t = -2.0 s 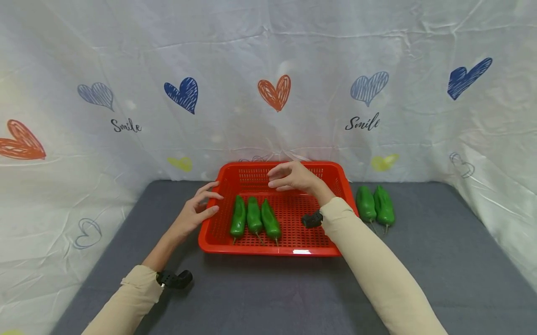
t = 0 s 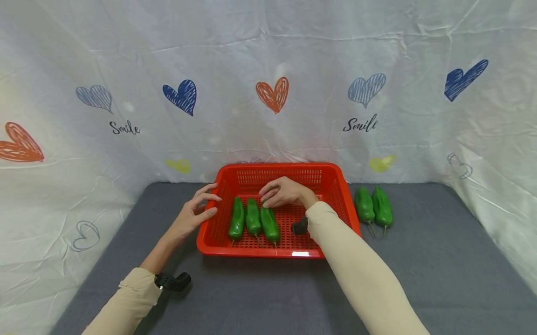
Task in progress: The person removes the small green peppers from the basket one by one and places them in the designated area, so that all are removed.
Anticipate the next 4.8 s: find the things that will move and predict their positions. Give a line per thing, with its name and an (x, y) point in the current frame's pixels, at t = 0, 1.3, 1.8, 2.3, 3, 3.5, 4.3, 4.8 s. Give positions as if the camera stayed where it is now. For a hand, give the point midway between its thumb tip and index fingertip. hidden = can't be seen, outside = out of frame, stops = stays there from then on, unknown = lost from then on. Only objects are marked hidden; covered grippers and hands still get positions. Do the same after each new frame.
small green pepper: (269, 223) (270, 217) (270, 208) (267, 200) (266, 188) (265, 179) (281, 173) (301, 173)
right hand: (260, 201) (263, 200) (263, 191) (263, 183) (261, 170) (262, 160) (279, 150) (298, 151)

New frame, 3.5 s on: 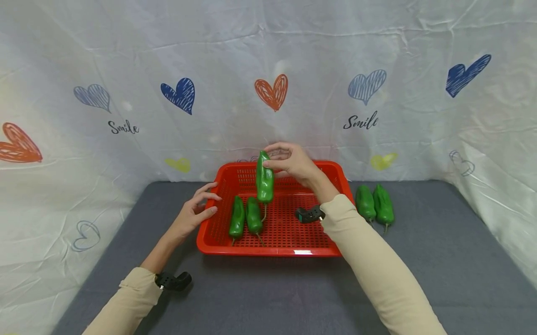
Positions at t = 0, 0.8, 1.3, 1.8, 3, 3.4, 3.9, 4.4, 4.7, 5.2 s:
small green pepper: (264, 178) (281, 171) (300, 171) (321, 170) (366, 175) (377, 182) (392, 190) (402, 198) (404, 202) (401, 204)
right hand: (262, 158) (279, 149) (298, 149) (320, 149) (366, 155) (376, 161) (392, 172) (401, 180) (402, 184) (399, 188)

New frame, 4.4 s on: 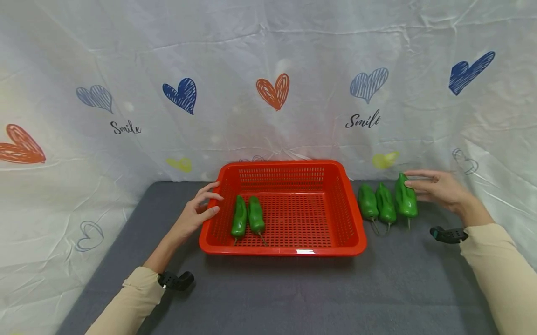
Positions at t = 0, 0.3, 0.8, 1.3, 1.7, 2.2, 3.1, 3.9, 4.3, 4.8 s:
right hand: (404, 179) (404, 184) (402, 187) (404, 189) (409, 181) (405, 173) (369, 160) (331, 147) (314, 147) (287, 154)

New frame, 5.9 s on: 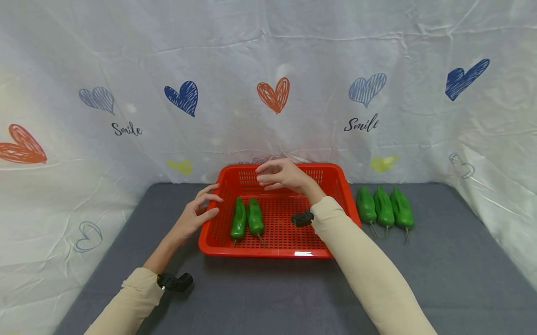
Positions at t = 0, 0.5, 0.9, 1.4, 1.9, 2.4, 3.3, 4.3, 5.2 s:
small green pepper: (255, 217) (255, 217) (255, 217) (255, 218) (255, 218) (254, 217) (255, 215) (253, 201) (258, 185)
right hand: (257, 177) (256, 194) (252, 199) (247, 203) (248, 204) (249, 205) (252, 203) (251, 188) (258, 173)

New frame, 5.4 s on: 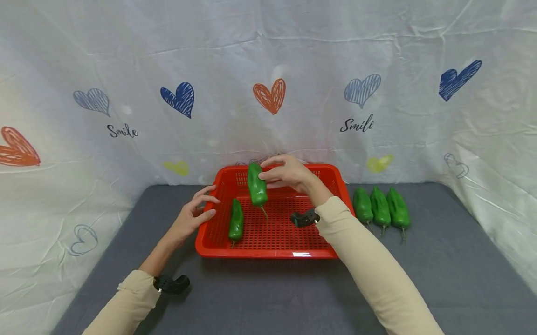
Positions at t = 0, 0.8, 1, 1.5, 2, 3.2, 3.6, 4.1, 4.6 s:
small green pepper: (257, 184) (274, 178) (282, 176) (301, 178) (323, 180) (368, 184) (386, 191) (407, 195) (420, 201)
right hand: (258, 172) (275, 165) (282, 164) (302, 166) (325, 167) (375, 173) (393, 181) (413, 185) (425, 192)

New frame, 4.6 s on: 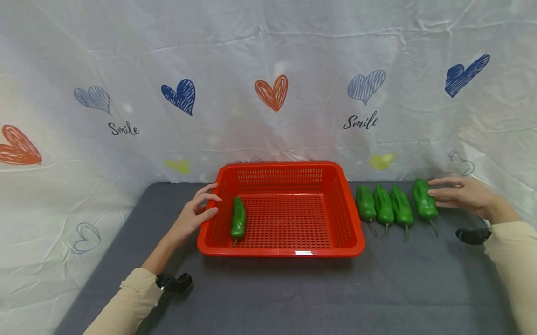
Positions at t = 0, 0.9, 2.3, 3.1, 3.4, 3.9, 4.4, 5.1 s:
right hand: (429, 190) (420, 194) (388, 165) (341, 153) (321, 150) (287, 153) (258, 166) (240, 184)

